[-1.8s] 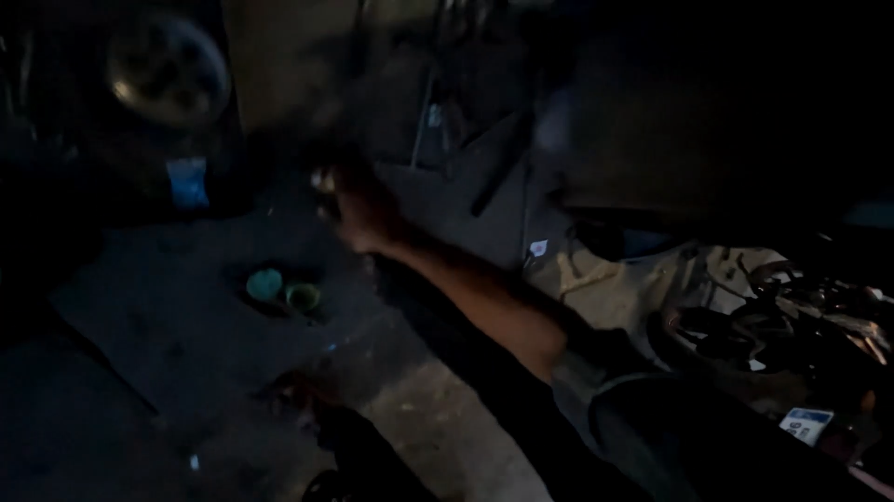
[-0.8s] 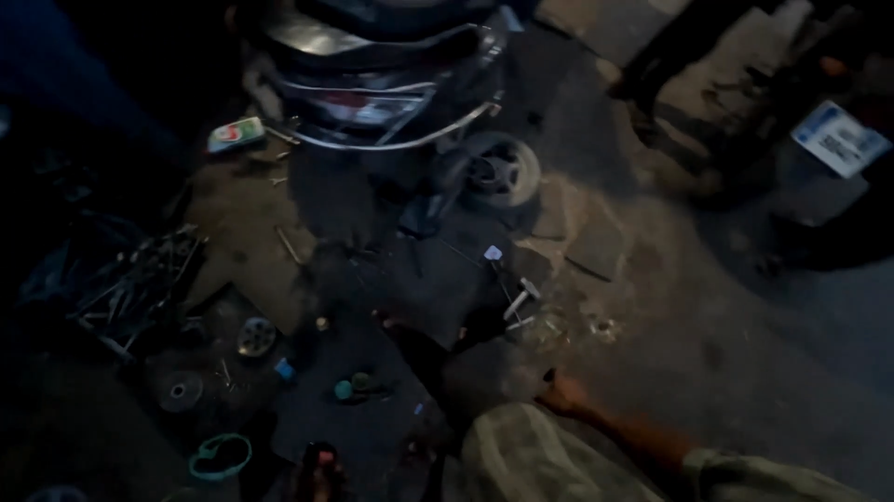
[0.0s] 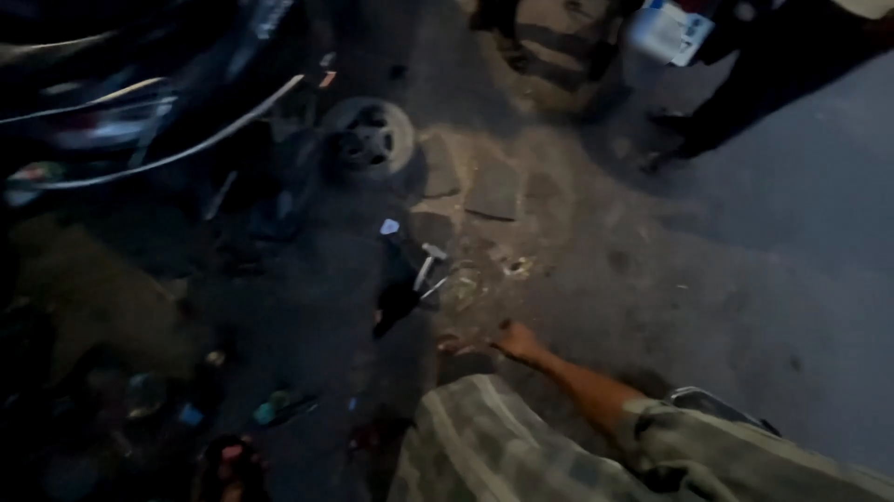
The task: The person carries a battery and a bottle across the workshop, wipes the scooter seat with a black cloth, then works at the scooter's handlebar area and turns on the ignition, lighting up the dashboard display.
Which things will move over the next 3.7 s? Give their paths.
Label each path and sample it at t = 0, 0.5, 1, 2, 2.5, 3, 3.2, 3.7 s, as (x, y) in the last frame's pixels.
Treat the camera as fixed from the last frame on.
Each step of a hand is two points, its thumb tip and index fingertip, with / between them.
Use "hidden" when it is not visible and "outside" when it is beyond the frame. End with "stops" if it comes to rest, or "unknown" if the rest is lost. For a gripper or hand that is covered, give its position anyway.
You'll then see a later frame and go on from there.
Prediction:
small black switch with red button: hidden hidden (358, 481) (440, 429) (446, 427) (464, 402) (456, 376) (466, 367)
right hand: (488, 342)/(504, 330) (493, 318)/(504, 312) (469, 301)/(470, 286) (523, 263)/(526, 253) (523, 253)/(524, 245) (522, 250)/(525, 240) (516, 242)/(519, 232) (516, 231)/(517, 226)

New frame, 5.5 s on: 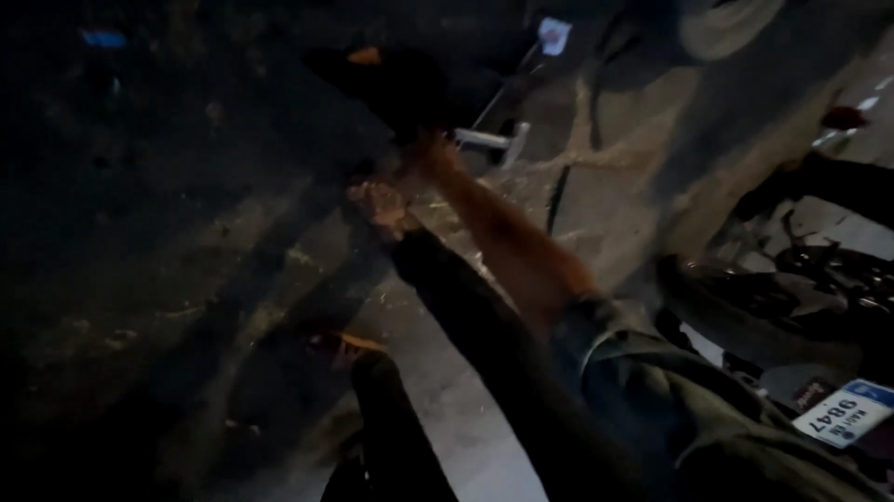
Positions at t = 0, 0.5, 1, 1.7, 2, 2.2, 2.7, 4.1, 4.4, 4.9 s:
black cloth: (398, 86) (374, 225) (361, 343) hidden hidden hidden hidden outside outside outside
small black switch with red button: hidden hidden (248, 459) outside outside outside outside outside outside outside
left hand: (276, 452)/(278, 426) (334, 415)/(330, 395) (246, 495)/(249, 480) outside outside outside outside outside outside outside
right hand: (396, 177)/(399, 138) (430, 229)/(421, 210) (375, 309)/(376, 288) (449, 291)/(397, 262) (523, 299)/(368, 275) (312, 430)/(261, 360) outside outside outside outside

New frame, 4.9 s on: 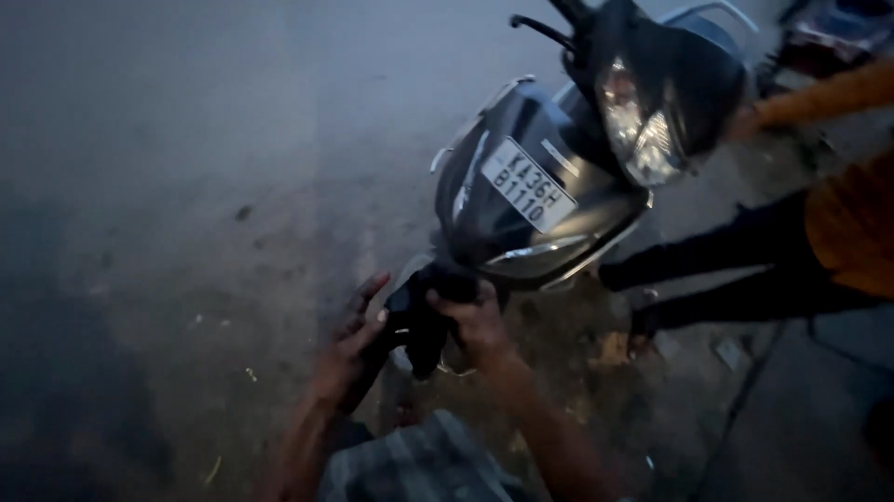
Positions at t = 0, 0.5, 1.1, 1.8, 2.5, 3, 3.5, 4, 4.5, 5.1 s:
black cloth: (426, 314) (174, 313) (57, 191) (257, 15) outside outside outside outside outside outside
small black switch with red button: (391, 329) (168, 343) (80, 226) (262, 39) outside outside outside outside outside outside
left hand: (385, 313)/(387, 276) (186, 338)/(159, 297) (81, 228)/(81, 197) (252, 38)/(276, 41) outside outside outside outside outside outside
right hand: (424, 300)/(421, 283) (212, 272)/(214, 278) (108, 223)/(120, 208) (296, 40)/(298, 51) outside outside outside outside outside outside

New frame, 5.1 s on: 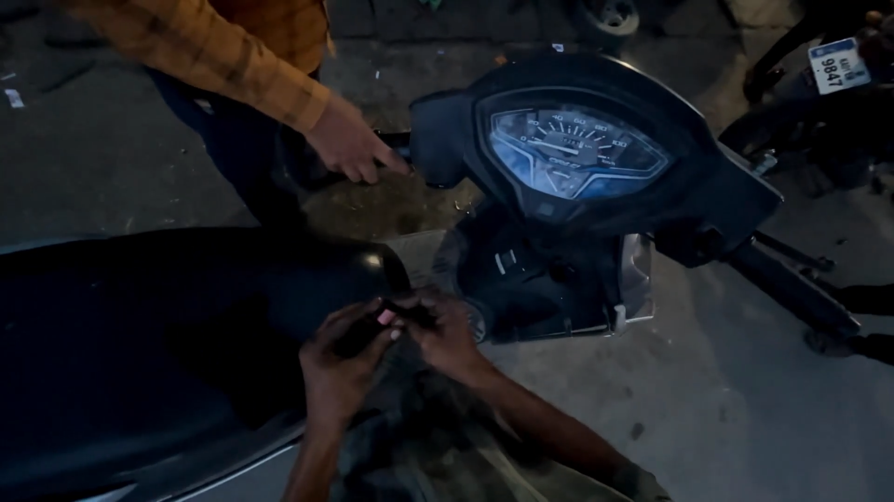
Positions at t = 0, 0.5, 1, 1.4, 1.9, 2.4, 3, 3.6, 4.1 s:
black cloth: (244, 365) (244, 365) (244, 365) (244, 365) (244, 365) (244, 365) (234, 369) (161, 458) (283, 323)
small black switch with red button: (384, 318) (384, 317) (384, 319) (384, 318) (383, 322) (388, 322) (293, 305) (279, 297) (251, 291)
left hand: (395, 333)/(377, 303) (394, 337)/(378, 303) (393, 337)/(378, 306) (395, 341)/(379, 305) (398, 344)/(379, 305) (400, 343)/(381, 306) (235, 363)/(218, 352) (117, 457)/(155, 411) (246, 348)/(309, 319)
right hand: (399, 314)/(393, 306) (398, 321)/(393, 305) (397, 322)/(393, 310) (399, 320)/(394, 308) (397, 328)/(394, 309) (399, 326)/(396, 310) (284, 310)/(296, 298) (281, 300)/(282, 279) (282, 306)/(296, 293)

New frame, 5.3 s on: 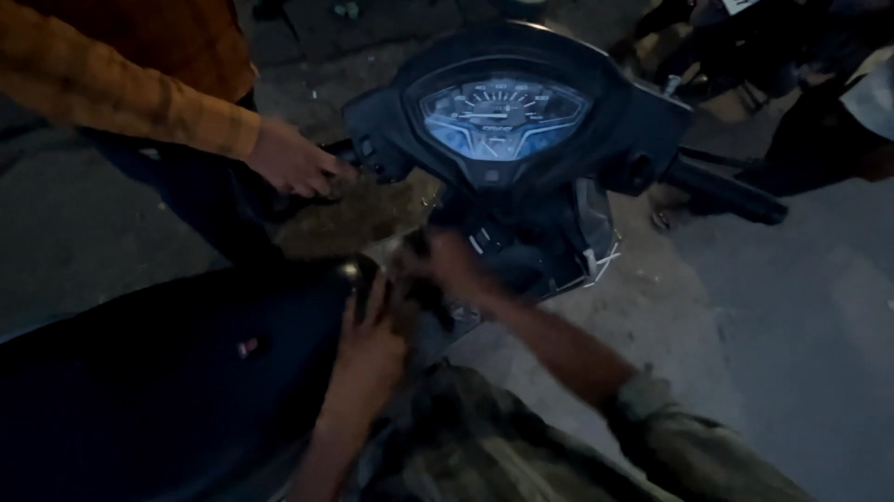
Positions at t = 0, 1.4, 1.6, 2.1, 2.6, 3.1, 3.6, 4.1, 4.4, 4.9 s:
black cloth: (419, 279) (371, 334) (389, 351) (474, 331) (421, 364) (432, 355) (433, 355) (419, 359) (425, 365) (476, 360)
small black switch with red button: (249, 347) (249, 347) (249, 347) (263, 358) (390, 344) (408, 346) (411, 347) (398, 354) (271, 372) (197, 415)
left hand: (396, 348)/(405, 315) (258, 302)/(296, 258) (326, 316)/(371, 304) (288, 356)/(256, 346) (388, 361)/(380, 332) (409, 356)/(399, 324) (411, 363)/(405, 332) (388, 375)/(387, 353) (288, 367)/(270, 361) (215, 391)/(200, 386)
right hand: (402, 252)/(416, 257) (377, 371)/(362, 314) (384, 376)/(366, 326) (465, 320)/(472, 297) (401, 351)/(398, 324) (416, 344)/(407, 327) (416, 352)/(409, 331) (409, 350)/(401, 340) (408, 358)/(405, 336) (452, 346)/(452, 335)

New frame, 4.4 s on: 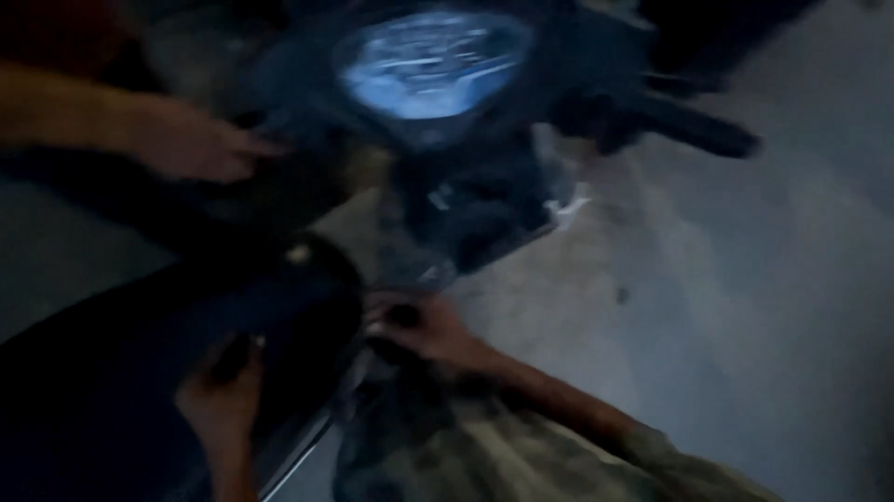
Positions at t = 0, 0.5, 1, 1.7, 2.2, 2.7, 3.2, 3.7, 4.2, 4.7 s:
black cloth: (400, 332) (445, 328) (296, 391) (267, 344) stops
small black switch with red button: (235, 357) (159, 409) (197, 428) (252, 456) (590, 237) (610, 240) (565, 227) (509, 198) (510, 179) (521, 193)
left hand: (255, 349)/(236, 345) (178, 382)/(163, 378) (259, 403)/(284, 369) (271, 452)/(252, 433) (310, 386)/(293, 373) (360, 368)/(349, 351) (531, 271)/(516, 237) (475, 236)/(469, 204) (479, 241)/(483, 200) (495, 242)/(497, 207)
right hand: (374, 330)/(370, 307) (423, 311)/(425, 299) (285, 384)/(288, 362) (280, 451)/(248, 440) (570, 222)/(576, 211) (571, 237)/(582, 224) (525, 261)/(558, 243) (524, 205)/(559, 145) (548, 209)/(538, 180) (549, 203)/(538, 173)

